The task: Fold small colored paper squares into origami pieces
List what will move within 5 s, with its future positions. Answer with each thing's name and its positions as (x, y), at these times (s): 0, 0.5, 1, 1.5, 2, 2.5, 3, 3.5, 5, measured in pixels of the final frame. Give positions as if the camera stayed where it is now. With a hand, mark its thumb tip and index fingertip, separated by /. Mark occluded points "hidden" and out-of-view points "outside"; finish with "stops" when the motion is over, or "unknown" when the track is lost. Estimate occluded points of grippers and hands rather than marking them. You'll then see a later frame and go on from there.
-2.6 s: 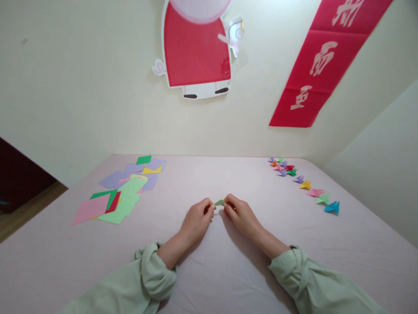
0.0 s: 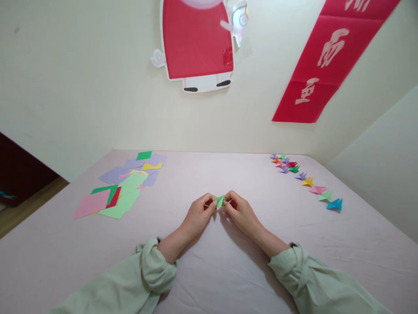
light green folded origami paper: (220, 201) (218, 201) (218, 196) (214, 197) (214, 198) (210, 197) (217, 198) (218, 201) (217, 195)
left hand: (218, 203)/(219, 207) (217, 205)/(217, 207) (215, 198)/(209, 202) (215, 202)/(210, 203) (214, 204)/(213, 203) (213, 204)/(212, 203) (215, 203)/(218, 200) (213, 208)/(219, 198) (212, 203)/(212, 203)
right hand: (224, 203)/(225, 207) (224, 200)/(225, 206) (226, 199)/(228, 204) (224, 203)/(221, 195) (224, 205)/(216, 195) (223, 206)/(216, 202) (225, 204)/(216, 204) (227, 207)/(215, 206) (228, 201)/(222, 194)

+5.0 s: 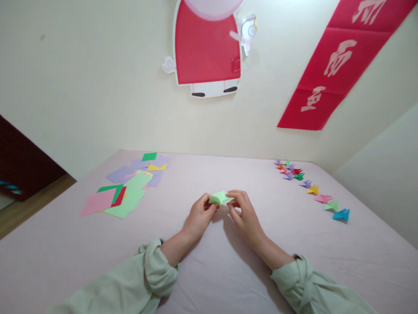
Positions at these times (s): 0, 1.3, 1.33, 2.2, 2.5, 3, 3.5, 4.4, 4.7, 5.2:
light green folded origami paper: (221, 199) (220, 204) (220, 204) (221, 201) (223, 204) (222, 205) (222, 208) stops
left hand: (216, 206)/(216, 206) (219, 210)/(219, 212) (219, 210)/(219, 213) (217, 209)/(217, 209) (219, 211)/(218, 215) (221, 208)/(217, 217) (220, 209)/(221, 213) (223, 209)/(224, 213) stops
right hand: (232, 206)/(227, 198) (229, 207)/(226, 203) (229, 207)/(225, 203) (229, 207)/(224, 206) (229, 210)/(223, 197) (227, 208)/(226, 212) (226, 210)/(225, 213) (224, 209)/(227, 214) (224, 207)/(227, 213) (224, 207)/(225, 210)

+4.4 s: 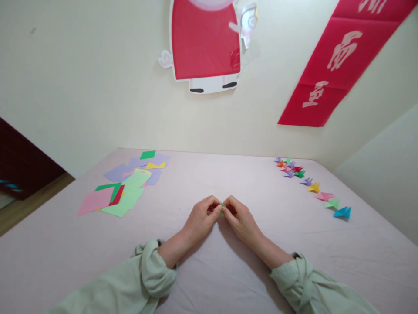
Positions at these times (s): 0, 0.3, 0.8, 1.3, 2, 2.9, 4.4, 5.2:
left hand: (222, 208)/(223, 212) (223, 210)/(223, 211) (223, 209)/(223, 209) (222, 209)/(220, 208) (222, 204)/(216, 208) (220, 200)/(214, 208) (220, 204)/(219, 213) (223, 211)/(217, 220)
right hand: (223, 208)/(225, 213) (223, 206)/(226, 212) (223, 206)/(224, 209) (224, 205)/(226, 207) (222, 208)/(226, 212) (223, 205)/(227, 214) (226, 200)/(230, 211) (224, 203)/(229, 211)

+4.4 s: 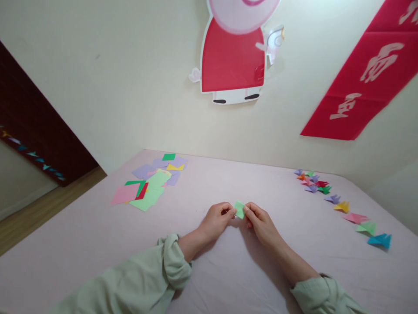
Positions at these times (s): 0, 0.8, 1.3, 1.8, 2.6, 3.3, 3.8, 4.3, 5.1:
light green folded origami paper: (239, 210) (243, 218) (240, 211) (238, 212) stops
right hand: (243, 206)/(246, 218) (241, 209)/(246, 218) (243, 207)/(246, 217) (241, 208)/(247, 221) (240, 210)/(246, 223) (240, 210)/(243, 223) (243, 212)/(241, 210) stops

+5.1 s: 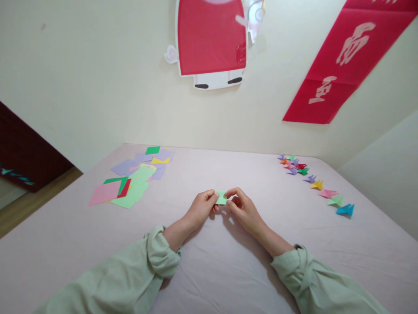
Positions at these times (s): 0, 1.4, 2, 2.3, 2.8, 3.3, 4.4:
left hand: (221, 193)/(219, 203) (219, 209)/(222, 209) (219, 209)/(220, 209) (219, 207)/(220, 210) (220, 214)/(223, 210) (218, 216)/(223, 211) (218, 217)/(226, 208)
right hand: (229, 202)/(226, 198) (236, 207)/(227, 205) (232, 203)/(230, 206) (231, 202)/(230, 204) stops

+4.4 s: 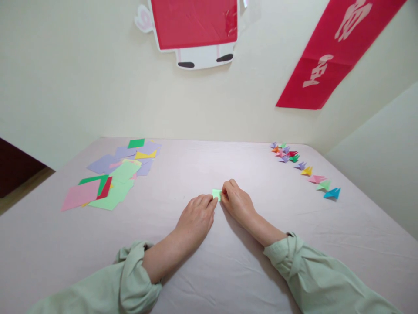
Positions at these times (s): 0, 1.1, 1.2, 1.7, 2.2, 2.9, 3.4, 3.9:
left hand: (212, 211)/(219, 201) (207, 198)/(216, 193) (208, 193)/(217, 187) (208, 199)/(217, 199) (209, 202)/(215, 201) (213, 199)/(214, 201) stops
right hand: (225, 192)/(223, 194) (226, 206)/(222, 203) (225, 205)/(222, 202) (224, 206)/(215, 198) (225, 206)/(216, 200) (226, 211)/(218, 207) stops

